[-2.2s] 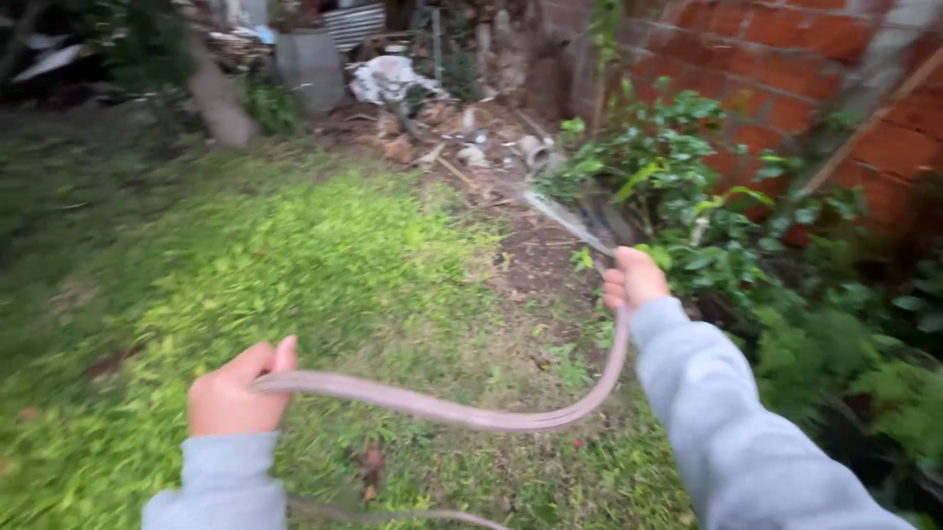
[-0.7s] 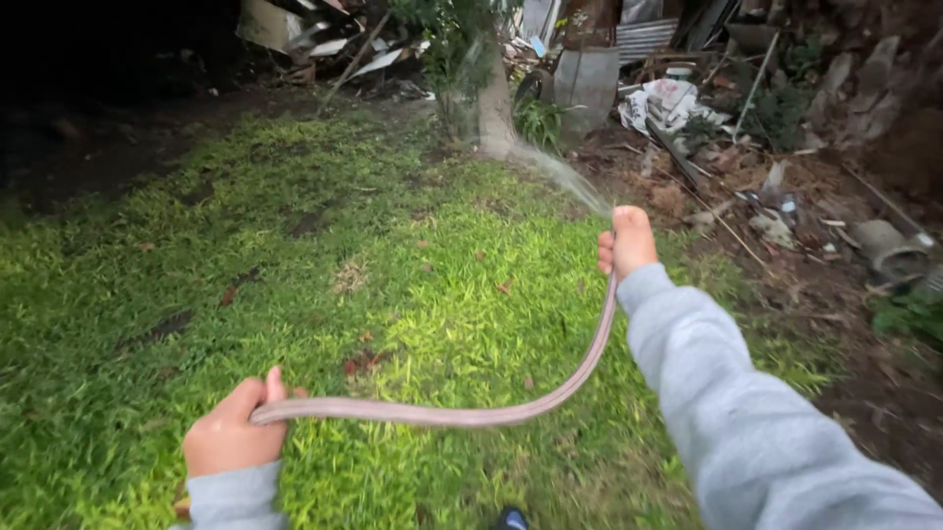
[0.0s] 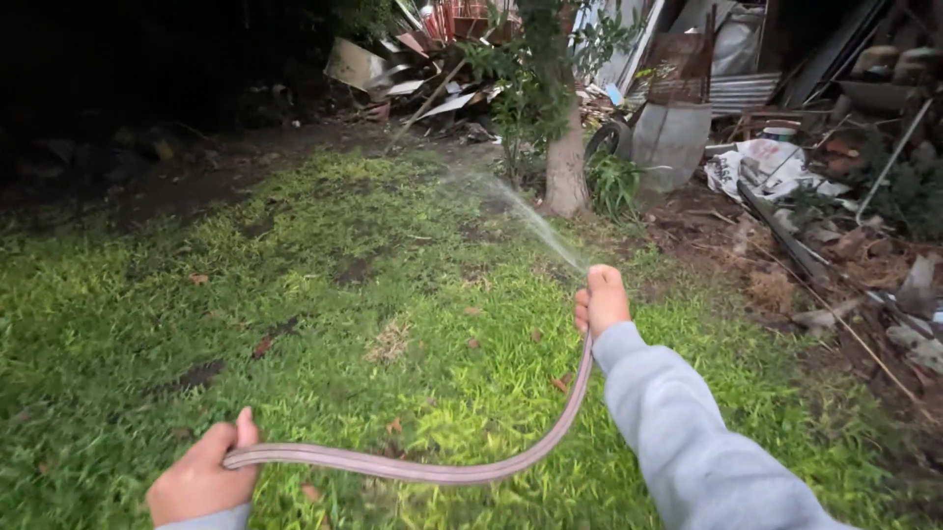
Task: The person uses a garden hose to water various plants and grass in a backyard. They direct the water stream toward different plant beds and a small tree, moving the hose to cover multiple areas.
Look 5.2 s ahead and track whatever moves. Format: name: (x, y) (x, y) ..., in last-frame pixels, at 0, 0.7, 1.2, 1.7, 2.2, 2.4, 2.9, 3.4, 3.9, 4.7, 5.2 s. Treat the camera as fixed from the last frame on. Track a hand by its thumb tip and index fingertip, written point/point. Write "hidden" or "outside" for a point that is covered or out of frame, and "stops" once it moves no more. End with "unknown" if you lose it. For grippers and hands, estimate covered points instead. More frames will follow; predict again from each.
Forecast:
pinkish-brown garden hose: (464, 474) (507, 336) (453, 268) (454, 254) (482, 215) (478, 218) (478, 234) (467, 244) (478, 236) (488, 234) (493, 240)
left hand: (241, 415)/(235, 459) (346, 268)/(328, 276) (318, 174)/(290, 196) (343, 183)/(323, 204) (391, 142)/(374, 160) (390, 162)/(375, 179) (376, 218)/(365, 235) (369, 229)/(359, 244) (384, 219)/(376, 230) (408, 237)/(398, 249) (409, 236)/(403, 249)
right hand: (597, 271)/(588, 270) (649, 232)/(645, 232) (594, 197)/(589, 201) (591, 164)/(589, 167) (590, 158)/(589, 159) (580, 155)/(579, 156) (570, 145)/(568, 147) (560, 141)/(559, 143) (580, 143)/(578, 143) (556, 102)/(556, 102) (547, 112)/(547, 114)

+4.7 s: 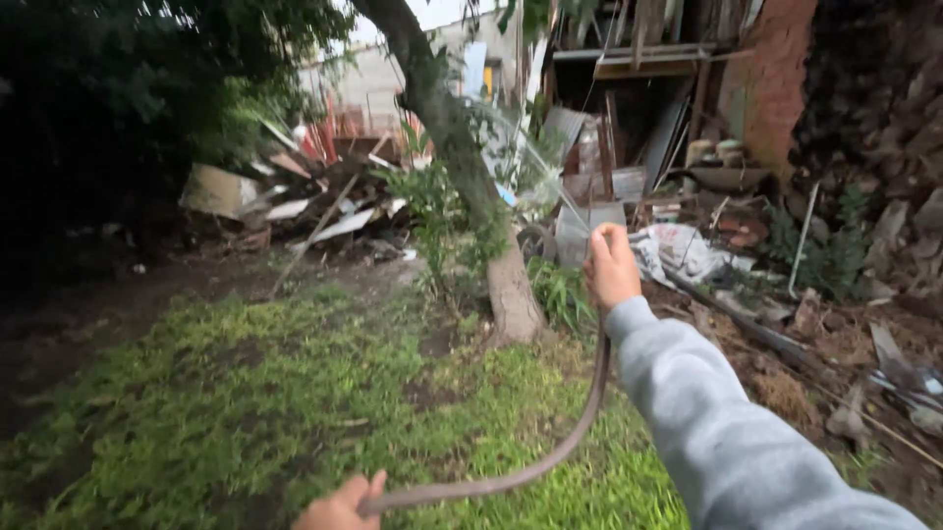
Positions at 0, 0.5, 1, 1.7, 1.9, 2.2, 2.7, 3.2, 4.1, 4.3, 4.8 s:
pinkish-brown garden hose: (533, 471) (537, 471) (542, 453) (552, 495) (547, 479) (544, 469) (549, 478) (543, 467) (521, 460) (514, 460) (512, 457)
left hand: (376, 482)/(361, 509) (377, 477)/(370, 505) (381, 446)/(365, 475) (396, 469)/(377, 492) (384, 466)/(370, 496) (381, 467)/(367, 491) (386, 475)/(376, 503) (379, 476)/(373, 507) (370, 475)/(362, 507) (365, 477)/(360, 511) (366, 484)/(360, 512)
right hand: (597, 238)/(595, 237) (575, 249)/(573, 251) (597, 265)/(597, 265) (609, 307)/(607, 306) (610, 287)/(609, 288) (609, 271)/(608, 271) (612, 273)/(610, 272) (594, 254)/(590, 255) (554, 259)/(551, 258) (545, 256)/(544, 256) (546, 249)/(545, 247)

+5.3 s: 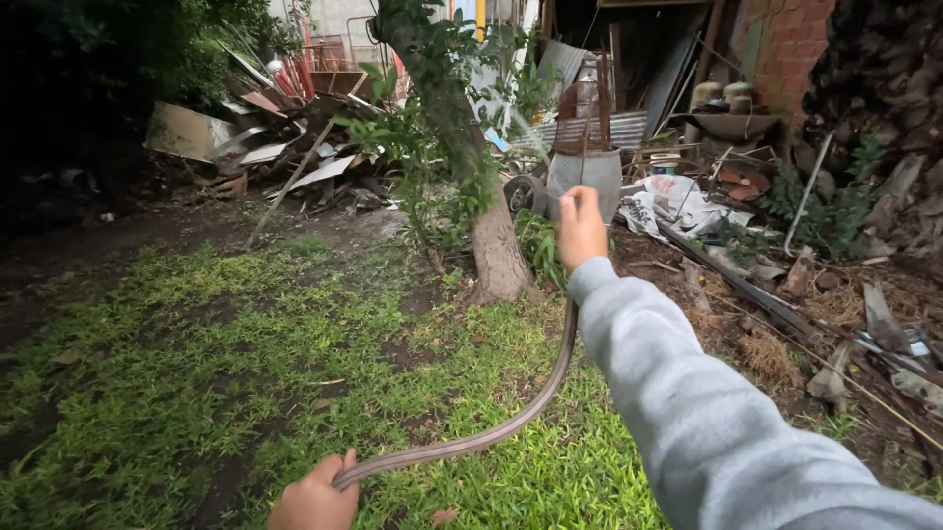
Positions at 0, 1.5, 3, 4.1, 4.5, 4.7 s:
pinkish-brown garden hose: (510, 427) (527, 430) outside outside outside outside
left hand: (348, 457)/(342, 496) (360, 450)/(347, 481) (348, 484)/(329, 529) outside outside outside
right hand: (564, 200)/(560, 197) (599, 211)/(600, 208) (518, 314)/(515, 320) (619, 309)/(615, 310) (629, 353)/(623, 353) (636, 316)/(633, 318)

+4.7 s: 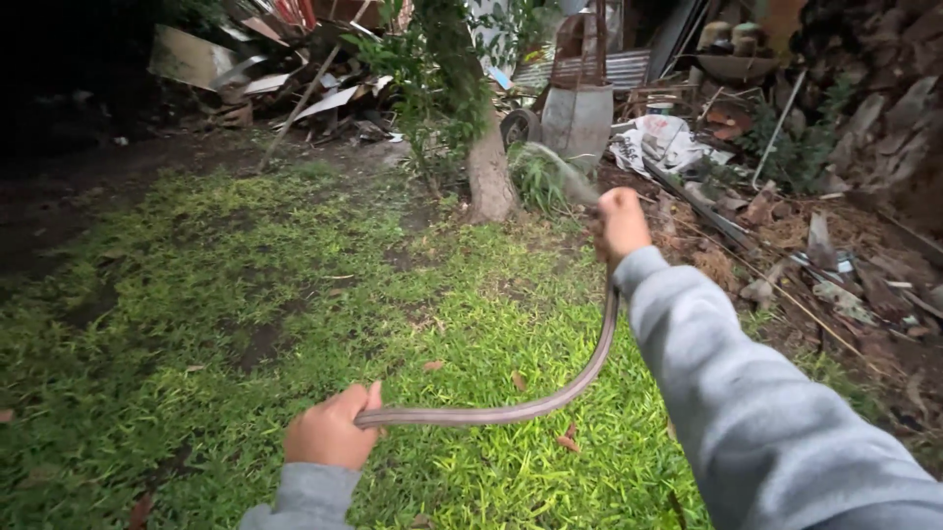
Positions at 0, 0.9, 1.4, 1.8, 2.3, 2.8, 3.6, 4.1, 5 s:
pinkish-brown garden hose: (538, 406) (479, 366) (462, 291) (468, 255) (458, 220) (483, 238) (496, 252) (494, 259) (495, 297)
left hand: (374, 389)/(356, 423) (332, 358)/(320, 384) (327, 273)/(316, 297) (341, 235)/(336, 255) (335, 200)/(329, 224) (383, 267)/(380, 284) (398, 280)/(393, 298) (394, 282)/(390, 299) (394, 294)/(382, 310)
right hand: (607, 200)/(604, 202) (543, 199)/(541, 202) (509, 149)/(507, 153) (506, 112)/(503, 116) (516, 89)/(513, 88) (520, 78)/(520, 76) (538, 89)/(540, 90) (542, 102)/(542, 102) (553, 167)/(553, 164)

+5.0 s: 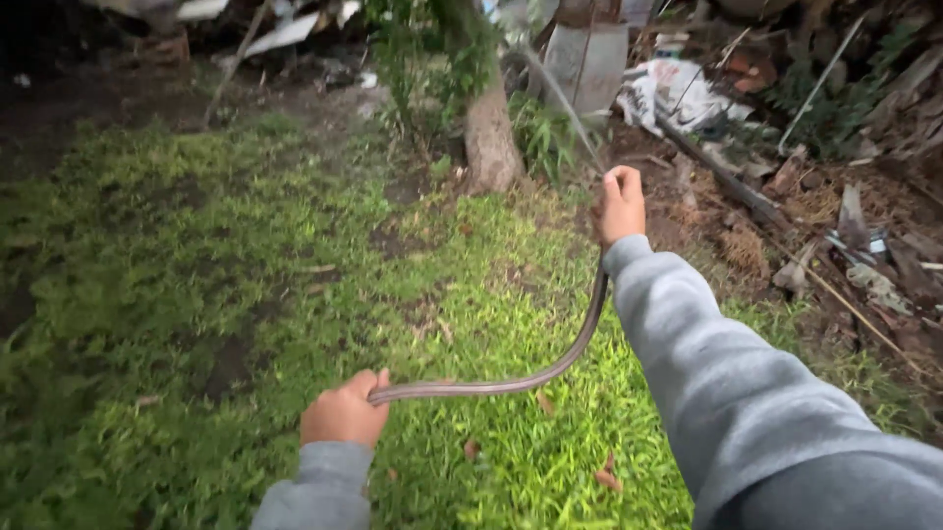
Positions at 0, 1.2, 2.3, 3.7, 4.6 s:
pinkish-brown garden hose: (530, 381) (536, 316) (493, 258) (491, 384) outside
left hand: (382, 378)/(366, 401) (378, 315)/(371, 346) (311, 210)/(281, 240) (251, 368)/(220, 427) outside
right hand: (609, 181)/(609, 177) (614, 116)/(614, 120) (598, 71)/(594, 71) (598, 147)/(597, 148) (799, 459)/(819, 476)

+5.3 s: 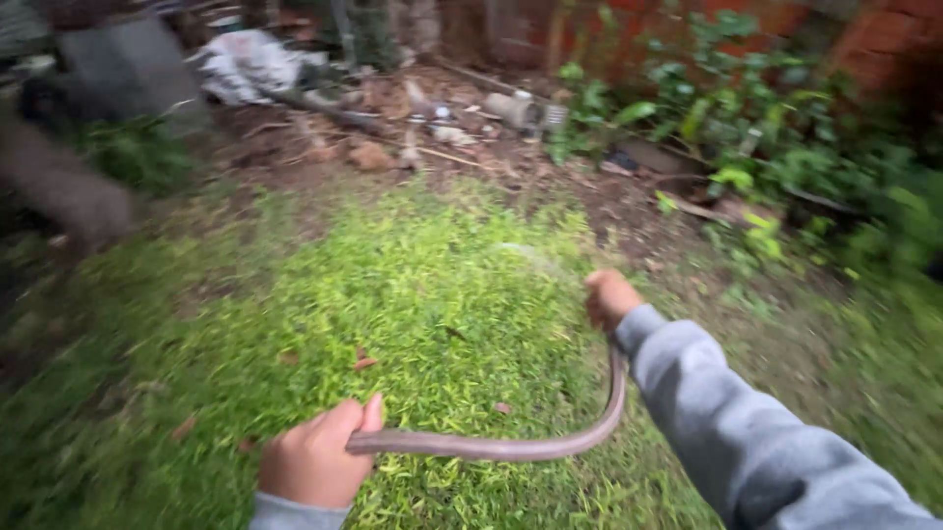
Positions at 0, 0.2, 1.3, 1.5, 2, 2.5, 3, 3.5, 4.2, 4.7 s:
pinkish-brown garden hose: (533, 449) (552, 490) (513, 517) outside outside (501, 488) (546, 438) (607, 493) outside outside
left hand: (369, 400)/(354, 438) (403, 423)/(385, 455) (374, 402)/(349, 431) (358, 416)/(342, 447) (348, 416)/(331, 451) (401, 402)/(386, 423) (428, 369)/(418, 385) (473, 382)/(461, 394) (512, 383)/(492, 395) (590, 417)/(562, 432)
right hand: (594, 280)/(596, 290) (625, 318)/(627, 327) (699, 388)/(683, 392) (684, 427)/(673, 427) (635, 362)/(621, 367) (696, 313)/(692, 314) (751, 284)/(750, 273) (875, 384)/(884, 378) (903, 464)/(917, 489) outside

